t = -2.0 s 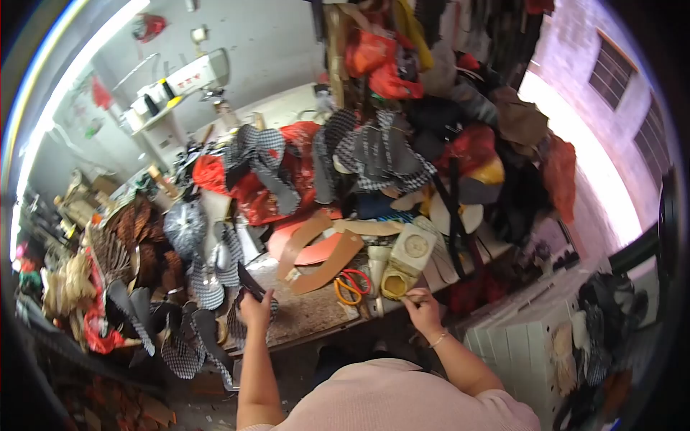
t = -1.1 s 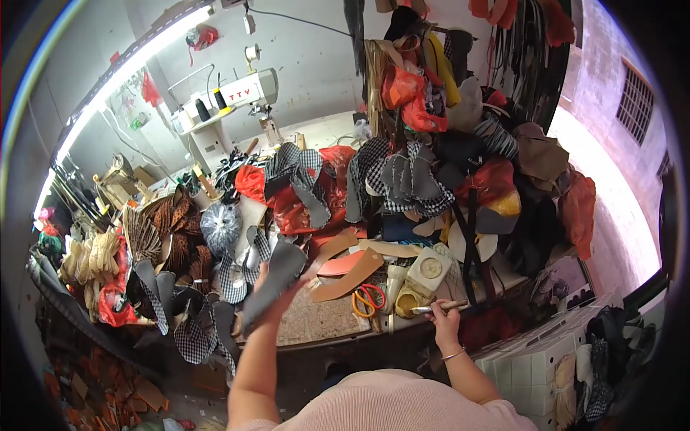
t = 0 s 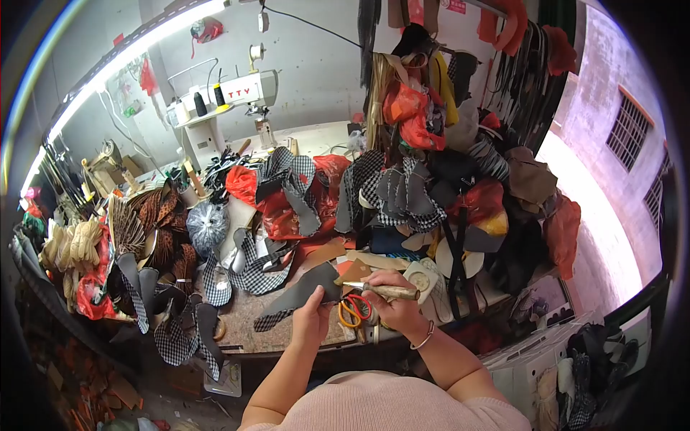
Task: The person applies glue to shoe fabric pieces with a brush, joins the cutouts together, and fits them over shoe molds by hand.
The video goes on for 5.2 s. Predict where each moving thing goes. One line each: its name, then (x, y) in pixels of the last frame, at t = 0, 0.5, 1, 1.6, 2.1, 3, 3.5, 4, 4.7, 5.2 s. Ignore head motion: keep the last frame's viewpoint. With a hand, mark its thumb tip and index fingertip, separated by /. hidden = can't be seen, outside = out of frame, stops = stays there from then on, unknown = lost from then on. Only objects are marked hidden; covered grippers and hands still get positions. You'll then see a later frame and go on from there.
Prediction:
wooden-handled glue brush: (383, 290) (384, 269) (410, 273) (389, 275) (404, 273) (361, 242) (405, 303) (402, 316) (396, 261) (409, 281)
grey-backed houndstooth shoe upper: (302, 294) (316, 300) (320, 299) (323, 305) (328, 310) (273, 263) (226, 232) stops
grey-backed houndstooth shoe upper: hidden hidden hidden hidden hidden hidden hidden (283, 248) (326, 262) (329, 278)
left hand: (318, 287)/(319, 277) (336, 303)/(336, 286) (324, 302)/(326, 290) (320, 306)/(332, 299) (317, 311)/(332, 299) (253, 259)/(264, 253) (224, 212)/(232, 214) (280, 243)/(285, 243) (345, 272)/(346, 265) (341, 291)/(337, 273)
right hand: (365, 296)/(374, 284) (374, 276)/(380, 271) (393, 278)/(400, 270) (374, 284)/(380, 279) (385, 279)/(389, 274) (352, 241)/(357, 239) (398, 302)/(402, 302) (393, 315)/(399, 313) (378, 264)/(385, 259) (393, 281)/(406, 274)

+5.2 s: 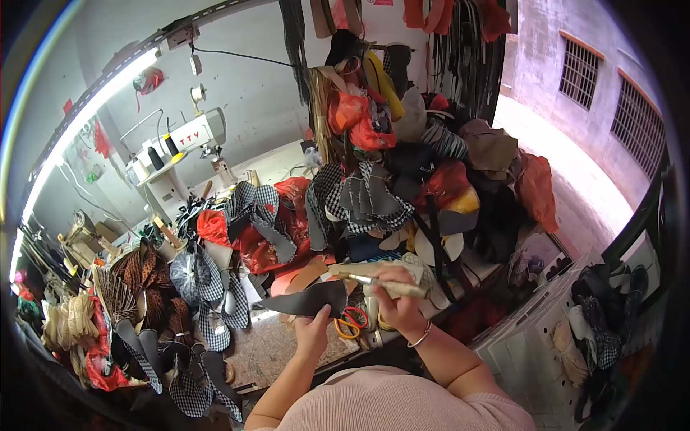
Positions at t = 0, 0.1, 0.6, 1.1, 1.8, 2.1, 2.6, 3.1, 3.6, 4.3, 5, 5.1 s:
wooden-handled glue brush: (386, 284) (379, 297) (373, 321) (385, 297) (397, 301) (395, 292) (390, 328) (403, 310) (395, 270) (354, 285) (395, 286) (397, 296)
grey-backed houndstooth shoe upper: (313, 300) (318, 300) (319, 305) (331, 309) (337, 318) (336, 312) (319, 301) (330, 299) (325, 301) (308, 316) (243, 314) (217, 308)
left hand: (327, 309)/(319, 293) (328, 308)/(323, 292) (314, 308)/(322, 295) (310, 309)/(323, 297) (309, 307)/(326, 295) (312, 306)/(326, 293) (319, 303)/(329, 292) (308, 304)/(322, 293) (313, 306)/(324, 294) (303, 317)/(312, 303) (221, 313)/(231, 304) (197, 311)/(205, 304)
right hand: (371, 288)/(381, 279) (363, 300)/(372, 291) (360, 325)/(368, 315) (372, 305)/(382, 297) (385, 300)/(394, 294) (382, 294)/(389, 289) (374, 332)/(382, 319) (387, 323)/(391, 314) (380, 277)/(384, 271) (338, 291)/(344, 286) (385, 294)/(390, 290) (388, 302)/(393, 300)

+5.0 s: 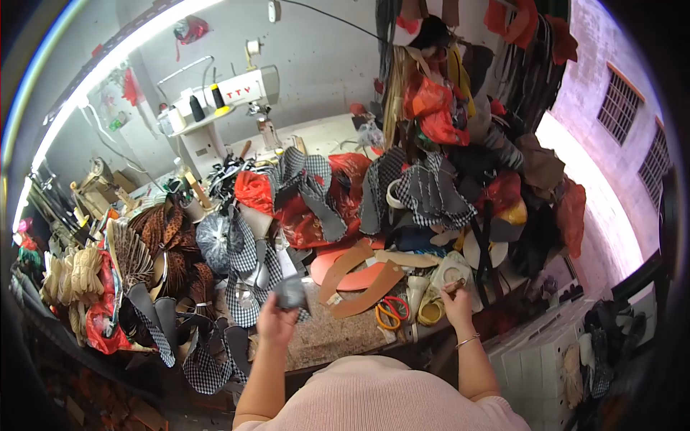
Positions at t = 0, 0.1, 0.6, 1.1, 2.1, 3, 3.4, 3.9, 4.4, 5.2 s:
wooden-handled glue brush: (453, 286) (451, 295) (441, 297) hidden hidden hidden hidden hidden hidden hidden
grey-backed houndstooth shoe upper: (288, 294) (257, 285) (206, 262) (214, 257) stops
smartphone: hidden hidden hidden hidden (369, 125) (356, 132) (371, 242) hidden hidden hidden
left hand: (270, 294)/(282, 285) (238, 288)/(248, 281) (176, 243)/(187, 244) (310, 283)/(308, 276) (282, 269)/(278, 262) (284, 276)/(285, 272) (182, 179)/(219, 154) unknown
right hand: (442, 292)/(447, 289) (441, 300)/(447, 298) (435, 300)/(442, 297) (392, 199)/(402, 186) (349, 132)/(357, 130) (343, 136)/(333, 116) (354, 227)/(330, 211) (359, 248)/(333, 236) (382, 190)/(361, 167) (401, 151)/(396, 118)

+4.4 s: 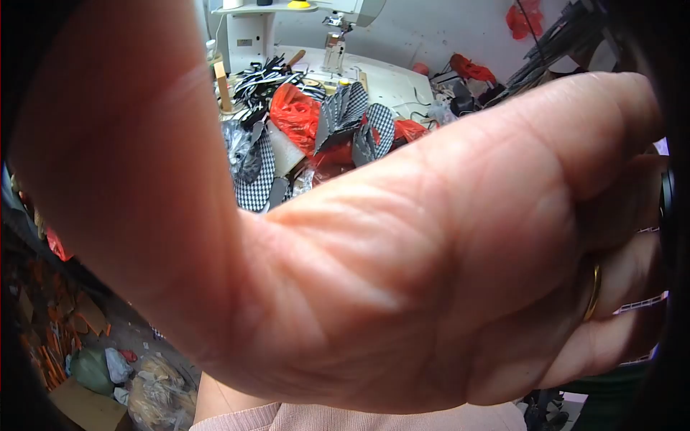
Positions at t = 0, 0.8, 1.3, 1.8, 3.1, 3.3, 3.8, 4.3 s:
bundle of houndstooth fabric pieces: (373, 131) hidden hidden hidden (370, 158) (363, 213) (362, 269) (367, 268)
right hand: (467, 209)/(459, 172) (513, 190)/(530, 155) (432, 226)/(454, 198) (394, 252)/(419, 240) (384, 196)/(387, 188) (387, 252)/(384, 247) (383, 361)/(382, 355) (447, 320)/(457, 318)

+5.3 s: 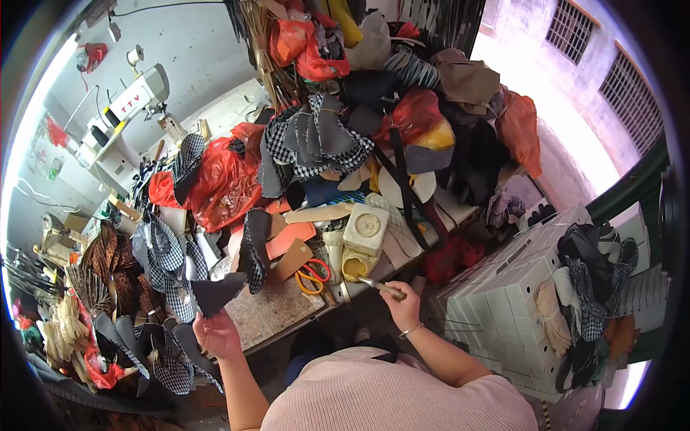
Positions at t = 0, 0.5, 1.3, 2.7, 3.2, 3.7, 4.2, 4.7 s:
wooden-handled glue brush: (383, 288) (389, 285) (320, 249) (307, 316) (302, 291) (310, 253) (360, 275) (340, 273)
grey-backed houndstooth shoe upper: (216, 293) (167, 298) (211, 317) (214, 320) (251, 342) (219, 339) (199, 342) (199, 356)
left hand: (197, 315)/(200, 298) (166, 304)/(167, 278) (266, 285)/(267, 272) (242, 288)/(249, 280) (244, 299)/(254, 289) (231, 313)/(240, 302) (198, 317)/(207, 315) (249, 243)/(260, 240)
right hand: (384, 293)/(391, 286) (397, 282)/(399, 285) (311, 258)/(318, 249) (295, 327)/(303, 311) (292, 303)/(305, 293) (303, 256)/(310, 250) (348, 278)/(356, 275) (331, 278)/(337, 273)

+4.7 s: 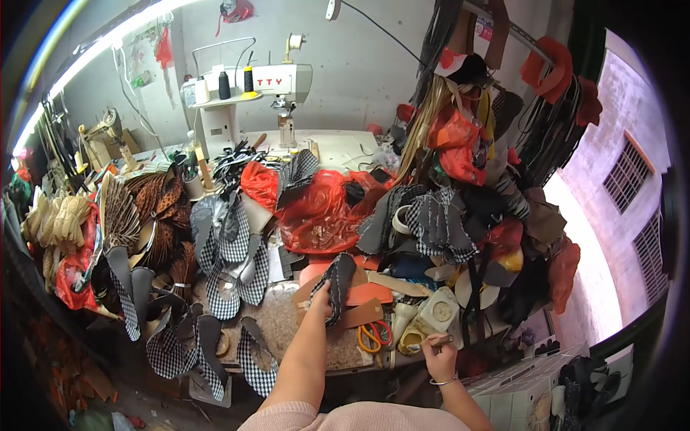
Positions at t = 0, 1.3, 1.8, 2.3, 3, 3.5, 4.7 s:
wooden-handled glue brush: (433, 342) (454, 351) (444, 350) (440, 365) (495, 325) (484, 319) (459, 372)
bundle of houndstooth fabric pieces: (336, 284) (333, 270) stops
grey-backed houndstooth shoe upper: hidden (312, 238) (343, 312) (364, 320) (413, 305) (404, 340) (371, 332)
left hand: (328, 280)/(339, 283) (314, 254)/(308, 252) (324, 284)/(343, 262) (330, 302)/(371, 297) (406, 308)/(414, 296) (409, 340)/(413, 324) (362, 335)/(369, 324)
right hand: (425, 343)/(431, 341) (449, 352)/(456, 351) (439, 351)/(445, 348) (433, 366)/(439, 361) (509, 325)/(507, 321) (474, 322)/(477, 321) (447, 379)/(457, 373)

